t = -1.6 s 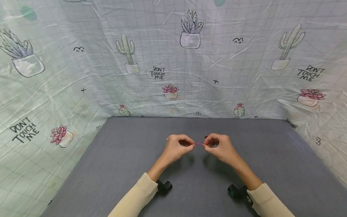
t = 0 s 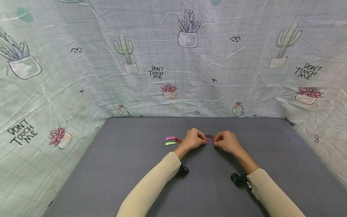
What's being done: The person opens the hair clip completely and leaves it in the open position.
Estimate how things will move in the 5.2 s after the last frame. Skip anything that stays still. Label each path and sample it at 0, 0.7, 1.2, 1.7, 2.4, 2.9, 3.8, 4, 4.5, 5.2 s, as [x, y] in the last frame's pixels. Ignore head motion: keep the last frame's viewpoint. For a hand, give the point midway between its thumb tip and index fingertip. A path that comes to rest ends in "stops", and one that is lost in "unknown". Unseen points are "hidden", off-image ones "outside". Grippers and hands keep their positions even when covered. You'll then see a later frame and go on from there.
left hand: [206, 142] [206, 142] [206, 143] [196, 135] [182, 138] [183, 140] [182, 139] [183, 139] [183, 139] [187, 144]
right hand: [214, 144] [214, 144] [213, 144] [209, 137] [188, 144] [188, 145] [189, 144] [189, 142] [192, 141] [196, 143]

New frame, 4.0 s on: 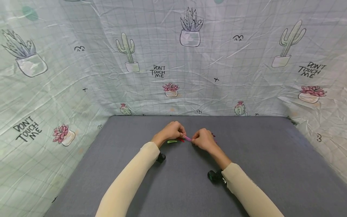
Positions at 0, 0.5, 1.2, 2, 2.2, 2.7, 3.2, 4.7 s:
magenta snap hair clip: [188, 139] [190, 138] [193, 141] [195, 144] [194, 145] [194, 144] [193, 142] [197, 148]
left hand: [184, 137] [185, 138] [189, 142] [190, 145] [190, 146] [190, 146] [188, 144] [192, 149]
right hand: [191, 141] [193, 139] [197, 142] [199, 144] [199, 145] [198, 145] [197, 144] [203, 151]

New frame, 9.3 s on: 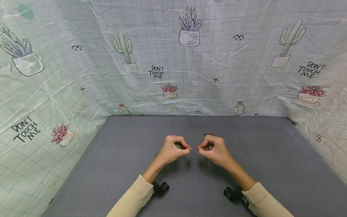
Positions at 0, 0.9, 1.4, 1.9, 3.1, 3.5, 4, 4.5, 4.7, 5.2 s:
right hand: [200, 150] [200, 150] [200, 149] [199, 148] [198, 147] [198, 147] [198, 147] [195, 144] stops

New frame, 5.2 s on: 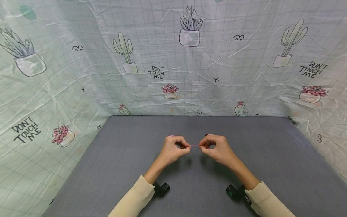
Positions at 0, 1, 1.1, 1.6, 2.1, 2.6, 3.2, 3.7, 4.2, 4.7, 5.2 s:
magenta snap hair clip: [195, 145] [197, 143] [199, 141] [211, 142] [215, 146] [214, 147] stops
left hand: [189, 149] [192, 146] [194, 145] [206, 145] [209, 146] [209, 148] [209, 149] [207, 147] [189, 137] [177, 135] [177, 138]
right hand: [199, 147] [202, 144] [204, 143] [215, 144] [219, 147] [218, 149] [218, 150] [218, 149] [209, 141] [189, 139] [183, 141]

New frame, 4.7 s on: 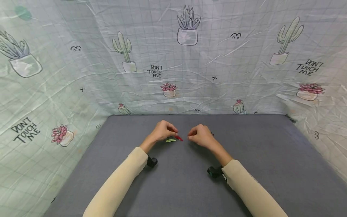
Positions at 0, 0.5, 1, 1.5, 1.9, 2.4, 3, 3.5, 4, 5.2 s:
red snap hair clip: [179, 138] [180, 139] [180, 139] [179, 138] [182, 136] [187, 136] [195, 143] stops
left hand: [176, 134] [177, 137] [177, 139] [176, 139] [177, 136] [182, 137] [190, 145] stops
right hand: [188, 138] [182, 140] [181, 141] [182, 140] [184, 138] [190, 137] [199, 144] [199, 146] stops

